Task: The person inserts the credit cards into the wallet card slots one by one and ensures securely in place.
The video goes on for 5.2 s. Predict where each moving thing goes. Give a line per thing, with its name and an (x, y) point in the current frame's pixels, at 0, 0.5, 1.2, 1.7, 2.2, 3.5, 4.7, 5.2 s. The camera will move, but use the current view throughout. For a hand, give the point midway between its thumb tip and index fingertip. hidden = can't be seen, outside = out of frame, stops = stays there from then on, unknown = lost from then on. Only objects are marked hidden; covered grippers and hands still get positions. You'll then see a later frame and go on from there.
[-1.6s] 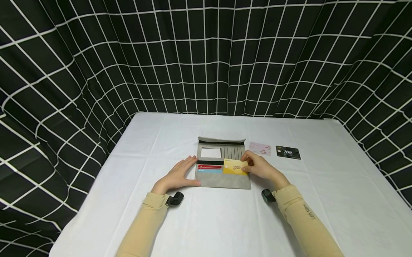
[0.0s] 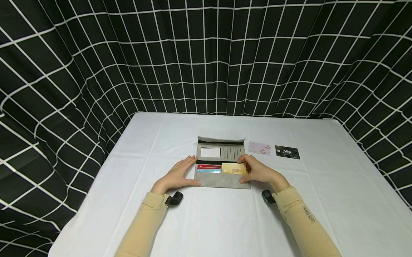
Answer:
right hand: (243, 173) (244, 175) (240, 176) (239, 177) (239, 176) (238, 177) (243, 174) (260, 161)

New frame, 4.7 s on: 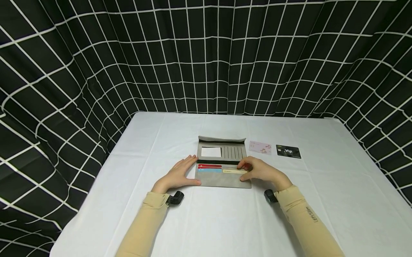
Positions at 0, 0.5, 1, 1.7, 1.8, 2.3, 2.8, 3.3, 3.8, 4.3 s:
right hand: (244, 174) (261, 160) (274, 151) (293, 146) (294, 147) (298, 150) (298, 151) (296, 154) (298, 153) (301, 151)

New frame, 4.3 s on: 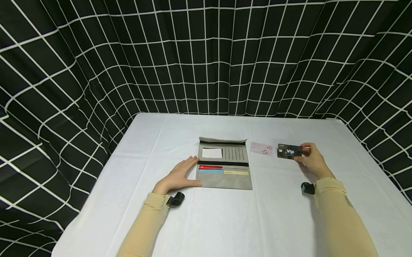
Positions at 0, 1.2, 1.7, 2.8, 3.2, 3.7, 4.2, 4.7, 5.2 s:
black VIP card: (290, 151) (285, 151) (271, 144) (240, 154) (236, 158) (233, 161) (234, 162) (235, 164) (237, 164)
right hand: (303, 152) (300, 150) (286, 142) (255, 151) (249, 153) (246, 157) (247, 161) (249, 162) (250, 164)

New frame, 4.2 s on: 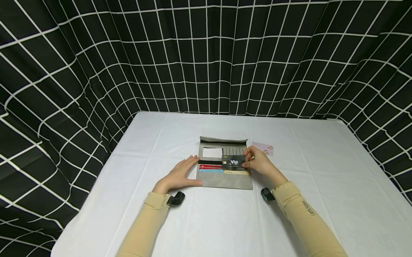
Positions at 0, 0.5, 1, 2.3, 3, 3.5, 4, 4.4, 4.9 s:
right hand: (248, 160) (249, 162) (251, 164) (247, 166) (248, 171) (247, 173) stops

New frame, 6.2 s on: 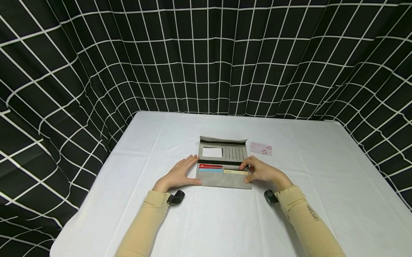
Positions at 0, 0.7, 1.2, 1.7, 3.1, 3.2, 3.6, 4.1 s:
right hand: (246, 176) (248, 174) (255, 166) (267, 152) (273, 149) stops

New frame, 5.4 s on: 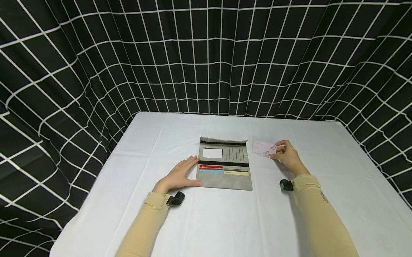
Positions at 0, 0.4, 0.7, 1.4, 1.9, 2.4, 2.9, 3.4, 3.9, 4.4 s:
pink floral card: (265, 149) (262, 149) (261, 148) (246, 153) (237, 157) (233, 160) stops
right hand: (278, 150) (276, 149) (276, 148) (262, 152) (251, 154) (246, 157) (247, 159) stops

